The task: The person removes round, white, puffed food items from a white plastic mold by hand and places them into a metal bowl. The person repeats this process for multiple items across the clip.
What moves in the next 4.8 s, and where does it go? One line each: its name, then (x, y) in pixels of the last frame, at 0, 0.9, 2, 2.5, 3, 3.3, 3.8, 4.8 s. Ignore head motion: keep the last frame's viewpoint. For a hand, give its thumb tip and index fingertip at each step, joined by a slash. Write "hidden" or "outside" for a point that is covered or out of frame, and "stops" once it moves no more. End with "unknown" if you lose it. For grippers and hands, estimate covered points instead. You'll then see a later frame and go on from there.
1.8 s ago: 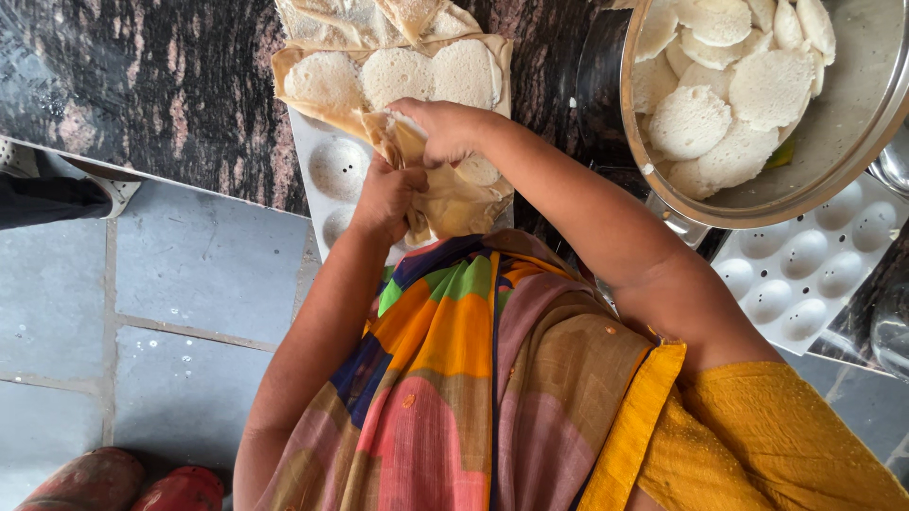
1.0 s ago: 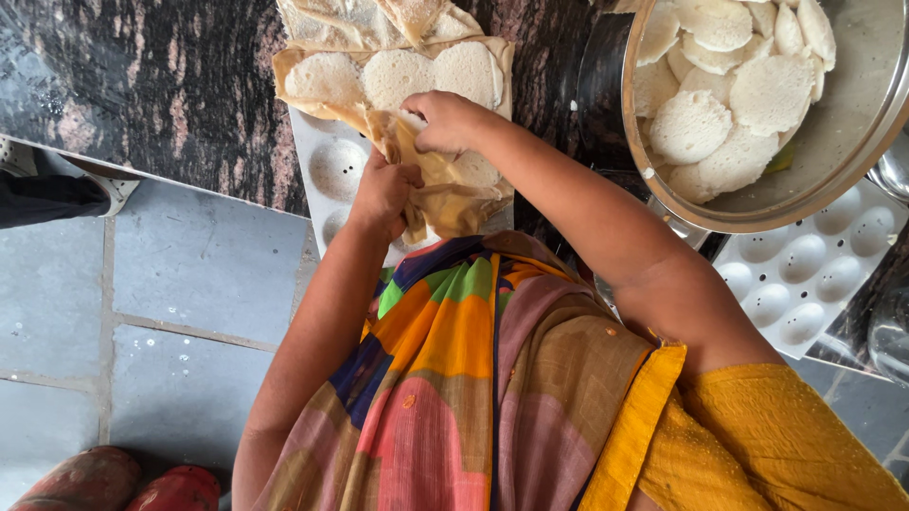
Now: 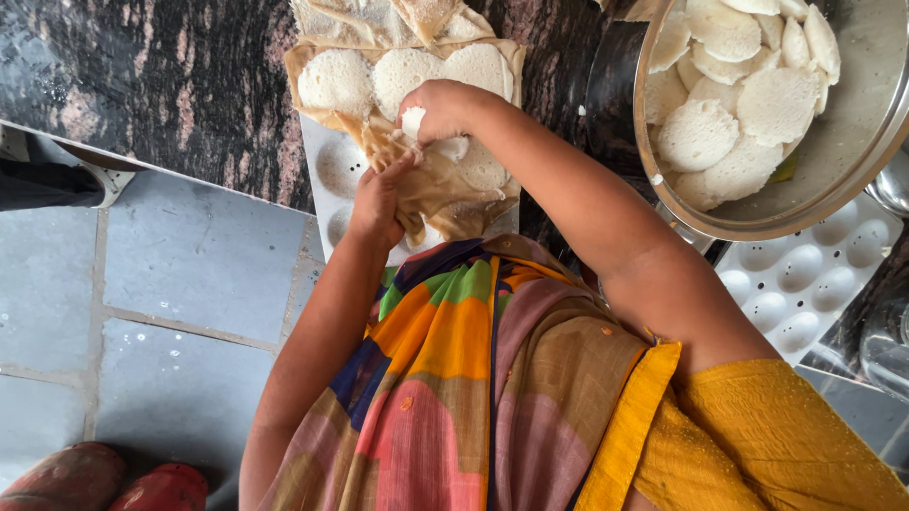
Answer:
damp beige liner cloth: (412, 149) (413, 145) (414, 135) (393, 127) (402, 132) (403, 123) stops
round white idli: (423, 128) (432, 129) (548, 97) hidden hidden hidden hidden hidden
left hand: (406, 157)/(410, 153) (406, 157)/(406, 145) (427, 197)/(426, 205) (430, 195)/(429, 199) (448, 202)/(450, 202) (451, 185)/(449, 193) (456, 182)/(458, 165) (451, 188)/(460, 188)
right hand: (425, 150)/(400, 128) (412, 139)/(405, 120) (541, 106)/(542, 58) (773, 165)/(787, 149) (717, 126)/(718, 122) (476, 146)/(474, 134) (461, 139)/(460, 122) (507, 180)/(504, 192)

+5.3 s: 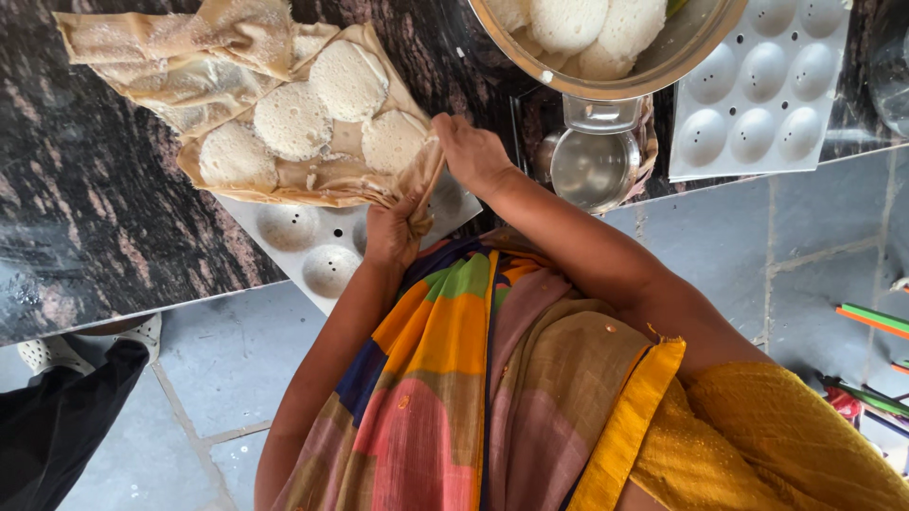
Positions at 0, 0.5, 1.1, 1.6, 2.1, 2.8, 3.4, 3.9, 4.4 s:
round white idli: (393, 142) (393, 142) (386, 130) (379, 110) (374, 101) (370, 115) (363, 107) (374, 118) (374, 91)
left hand: (416, 186)/(415, 184) (410, 189)/(417, 192) (407, 164)/(417, 161) (388, 141)/(384, 138) (360, 125)/(364, 118) (398, 153)/(383, 132) (407, 152)/(396, 128) (422, 168)/(417, 153) (426, 203)/(427, 190)
right hand: (449, 138)/(445, 128) (471, 140)/(466, 144) (366, 142)/(365, 133) (339, 136)/(365, 136) (351, 121)/(352, 122) (392, 132)/(352, 130) (377, 120)/(347, 118) (389, 123)/(355, 125) (397, 106)/(362, 93)

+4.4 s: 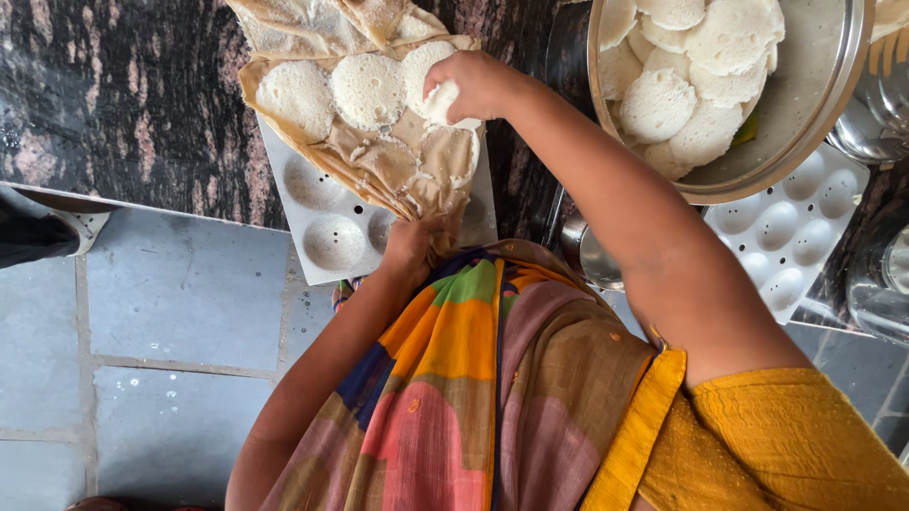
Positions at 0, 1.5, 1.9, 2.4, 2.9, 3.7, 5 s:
damp beige liner cloth: (386, 142) (386, 143) (383, 144) (408, 151) (406, 144) (411, 145) (413, 148)
round white idli: (295, 98) (295, 98) (295, 98) (295, 98) (295, 98) (315, 136) (347, 138)
left hand: (443, 221)/(447, 209) (249, 71)/(236, 72) (256, 84)/(246, 84) (277, 103)/(266, 103) (267, 69)/(245, 53) (291, 92)/(307, 73) (334, 142)/(336, 118)
right hand: (455, 123)/(428, 98) (641, 102)/(642, 102) (393, 173)/(387, 166) (400, 228)/(389, 209) (389, 239)/(380, 215) (361, 167)/(357, 158) (344, 137)/(345, 116)

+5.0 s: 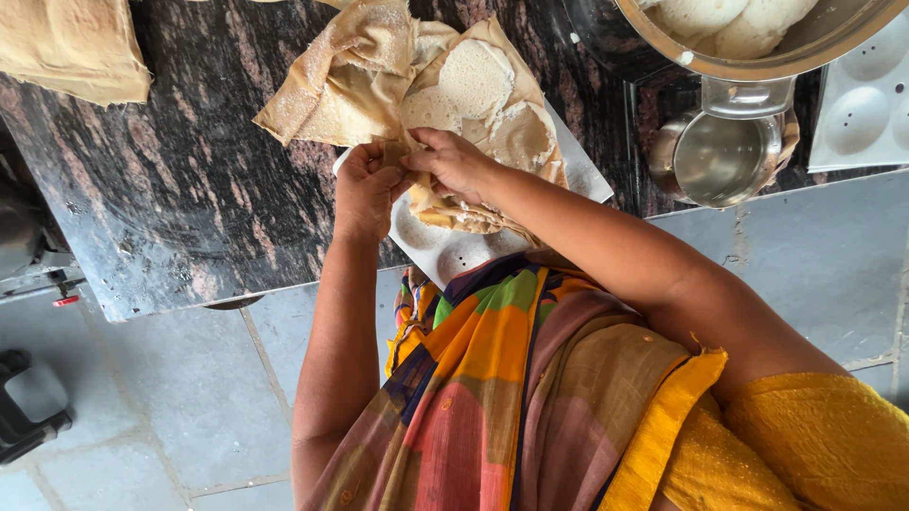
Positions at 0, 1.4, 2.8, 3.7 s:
round white idli: (409, 163) (420, 150) (414, 141) (423, 146)
left hand: (400, 168)/(393, 146) (411, 153)/(399, 160) (403, 133)/(397, 129) (406, 140)/(405, 125)
right hand: (406, 159)/(399, 141) (413, 137)/(410, 145) (415, 157)/(404, 134) (415, 179)/(418, 134)

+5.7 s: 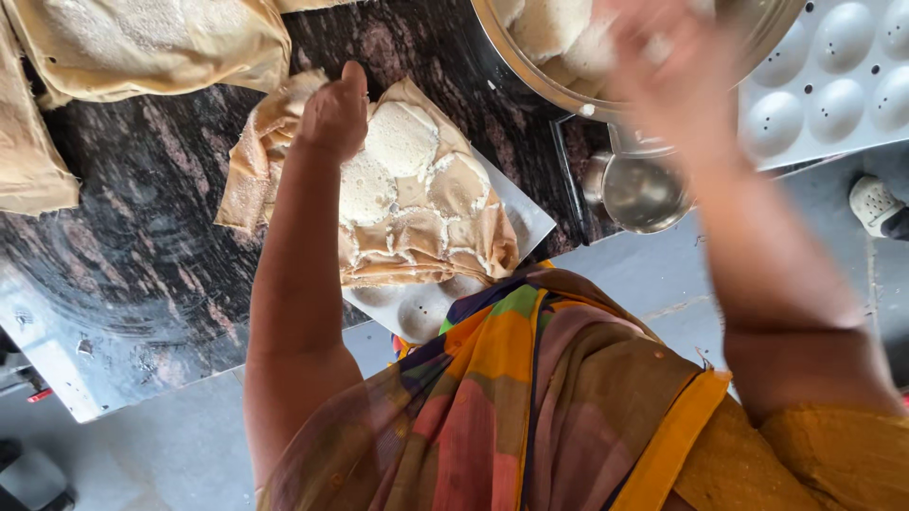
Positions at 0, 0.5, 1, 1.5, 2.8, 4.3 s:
white plastic idli mold: (426, 224) (422, 226) (395, 218) (444, 219) stops
damp beige liner cloth: (415, 199) (415, 199) (415, 199) (415, 199) (418, 210) (437, 232)
crumpled beige cover cloth: (277, 142) (293, 131) (299, 156) (283, 183) stops
round white idli: (402, 138) (402, 138) (402, 138) (402, 138) (402, 138) (421, 194)
left hand: (354, 98)/(356, 102) (329, 50)/(339, 62) (349, 98)/(327, 105) (323, 132)/(313, 135) (339, 144)/(341, 149) (410, 178)/(403, 159)
right hand: (618, 43)/(620, 17) (473, 182)/(474, 153) (446, 164)/(439, 130) (441, 122)/(423, 99) (416, 169)/(415, 155) (405, 207)/(420, 150)

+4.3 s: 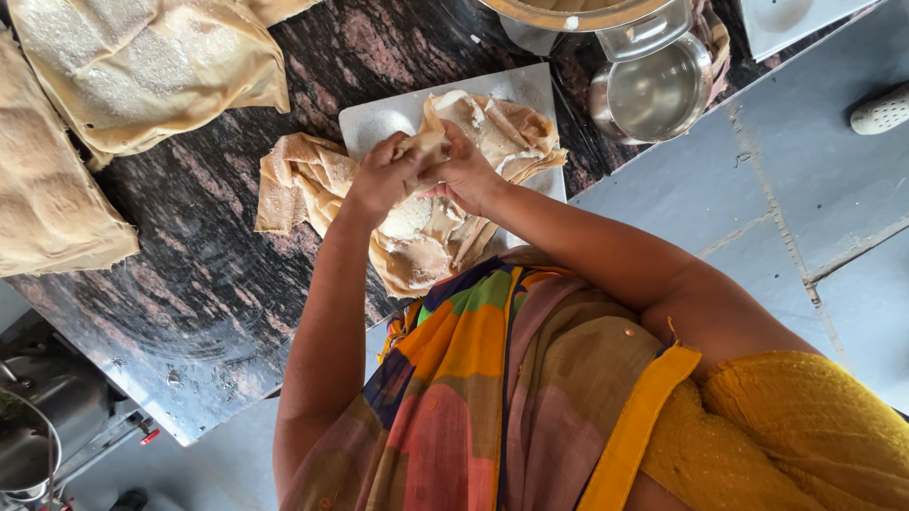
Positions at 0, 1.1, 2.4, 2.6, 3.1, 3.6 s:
damp beige liner cloth: (454, 192) (447, 194) (443, 174) (438, 177) (443, 166) (446, 163)
round white idli: (405, 214) (405, 214) (405, 214) (405, 214) (418, 201) (426, 191)
left hand: (419, 152)/(409, 139) (396, 143)/(394, 140) (376, 212)/(370, 217) (361, 206)/(367, 214) (397, 196)/(396, 200) (394, 201)/(393, 196)
right hand: (422, 182)/(423, 125) (422, 181)/(431, 140) (506, 67)/(497, 42) (429, 186)/(418, 174) (423, 172)/(414, 153) (430, 202)/(417, 156)

